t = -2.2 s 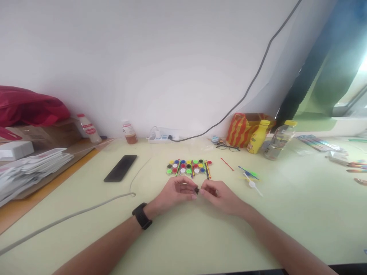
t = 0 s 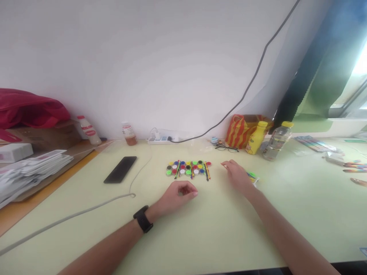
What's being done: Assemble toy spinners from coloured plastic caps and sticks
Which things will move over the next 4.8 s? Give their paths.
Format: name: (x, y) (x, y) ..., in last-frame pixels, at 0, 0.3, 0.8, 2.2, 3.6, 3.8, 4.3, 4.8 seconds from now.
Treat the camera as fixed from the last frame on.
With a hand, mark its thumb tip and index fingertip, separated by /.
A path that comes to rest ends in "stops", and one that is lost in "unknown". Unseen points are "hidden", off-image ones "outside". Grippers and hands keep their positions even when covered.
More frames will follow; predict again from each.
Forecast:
red arrow stick: (225, 166) (223, 162) (219, 165) (217, 165) (191, 194) (192, 191) (192, 189) (197, 191)
red plastic cap: (209, 163) (209, 163) (209, 163) (209, 163) (193, 193) (195, 191) (194, 189) (195, 192)
right hand: (229, 169)/(221, 167) (224, 164)/(219, 164) (219, 166)/(216, 164) (220, 170)/(214, 169) (198, 193)/(195, 194) (200, 191)/(197, 191) stops

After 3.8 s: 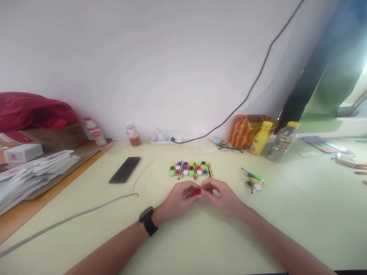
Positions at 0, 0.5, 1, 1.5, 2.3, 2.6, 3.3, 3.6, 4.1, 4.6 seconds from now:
red arrow stick: (197, 192) (196, 190) (201, 192) (202, 197) (201, 189) (201, 189) (202, 189) (204, 192) (202, 188) (227, 183)
left hand: (203, 196)/(204, 193) (201, 194)/(203, 191) (197, 198)/(199, 195) (202, 198)/(204, 198) (199, 190)/(198, 186) (199, 191)/(198, 188) (200, 193)/(199, 189) (201, 195)/(200, 191) (202, 197)/(200, 191) (198, 189)/(198, 186)
right hand: (204, 192)/(201, 192) (205, 191)/(203, 190) (205, 191)/(202, 189) (206, 187)/(203, 185) (211, 187)/(211, 167) (213, 181)/(221, 199) (203, 190)/(209, 200) (203, 193)/(204, 195) (204, 193)/(208, 199) (231, 188)/(237, 193)

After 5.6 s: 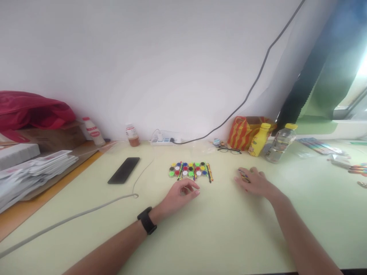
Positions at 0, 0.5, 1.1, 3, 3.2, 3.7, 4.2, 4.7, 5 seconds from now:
red arrow stick: hidden hidden (203, 209) (195, 202) stops
red plastic cap: hidden hidden (201, 214) (195, 204) stops
green toy spinner: (244, 175) (234, 190) (191, 194) hidden (193, 196) stops
blue toy spinner: (236, 190) (231, 197) (190, 203) hidden (186, 200) stops
yellow toy spinner: hidden (238, 203) (200, 201) (202, 198) stops
clear plastic bag: (203, 149) (203, 149) (203, 149) (203, 149) (204, 148) (205, 147) (200, 157) (196, 154) (196, 155)
left hand: (199, 192)/(198, 191) (198, 191)/(198, 189) (201, 215)/(199, 178) (214, 176)/(219, 169) (213, 147)/(218, 146) (192, 129)/(190, 127) (200, 146)/(199, 146) (191, 145)/(187, 148) (186, 148)/(187, 142)
right hand: (237, 177)/(239, 171) (237, 202)/(227, 193) (202, 221)/(194, 189) unknown

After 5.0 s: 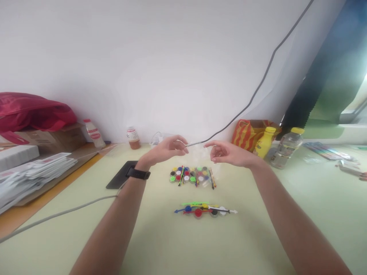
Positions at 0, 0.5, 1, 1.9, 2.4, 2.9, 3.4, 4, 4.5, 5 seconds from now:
clear plastic bag: (200, 162) (202, 153) (203, 148) stops
left hand: (189, 152)/(189, 146) (191, 148)/(188, 151) (188, 144)/(187, 143) (191, 147)/(190, 147) (191, 148)/(191, 148) (193, 150)/(193, 150) (194, 152)/(193, 153) (187, 143)/(186, 139) (191, 150)/(191, 143) (190, 146)/(191, 144)
right hand: (212, 163)/(203, 149) (217, 160)/(209, 148) (214, 143)/(218, 138) (206, 145)/(206, 145) (206, 144)/(206, 145) (206, 143)/(206, 145) (207, 142)/(207, 144) (211, 142)/(213, 140) (212, 142)/(212, 140) (212, 138)/(209, 141)

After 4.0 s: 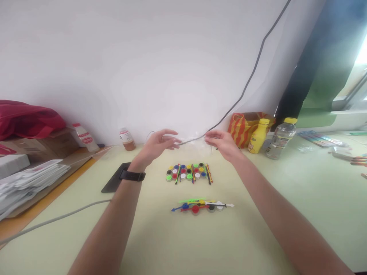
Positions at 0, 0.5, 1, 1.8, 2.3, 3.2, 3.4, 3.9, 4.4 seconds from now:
clear plastic bag: (194, 144) (194, 148) (194, 147) (193, 144) (193, 147) (188, 160) (189, 161) (189, 146) (188, 144)
left hand: (179, 140)/(179, 137) (184, 148)/(184, 140) (182, 144)/(184, 142) (183, 143)/(184, 139) (185, 144)/(189, 141) (187, 143)/(201, 148) (191, 149)/(203, 151) (184, 136)/(190, 136) (178, 132)/(186, 133)
right hand: (204, 138)/(206, 136) (205, 138)/(205, 136) (205, 134)/(203, 137) (201, 138)/(204, 139) (208, 138)/(201, 141) (203, 165)/(185, 160) (199, 167)/(183, 163) (202, 148)/(187, 146) (205, 139)/(191, 139)

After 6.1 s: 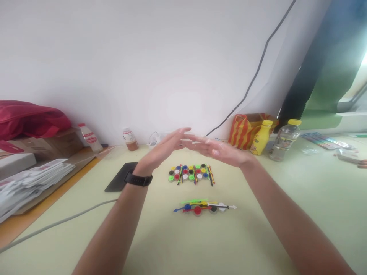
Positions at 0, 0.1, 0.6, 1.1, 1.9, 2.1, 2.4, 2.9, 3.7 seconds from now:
green toy spinner: (194, 202) (194, 202) (194, 202) (194, 202) (194, 202) (194, 202) (194, 202) (191, 194) (206, 144)
clear plastic bag: (189, 143) (189, 143) (190, 143) (198, 152) (201, 150) (199, 149) stops
right hand: (210, 153)/(189, 137) (212, 149)/(189, 137) (217, 135)/(193, 138) (207, 130)/(191, 150) (208, 139)/(199, 145) (212, 137)/(211, 144) (204, 192)/(206, 191) (200, 193)/(202, 192) (212, 142)/(210, 142)

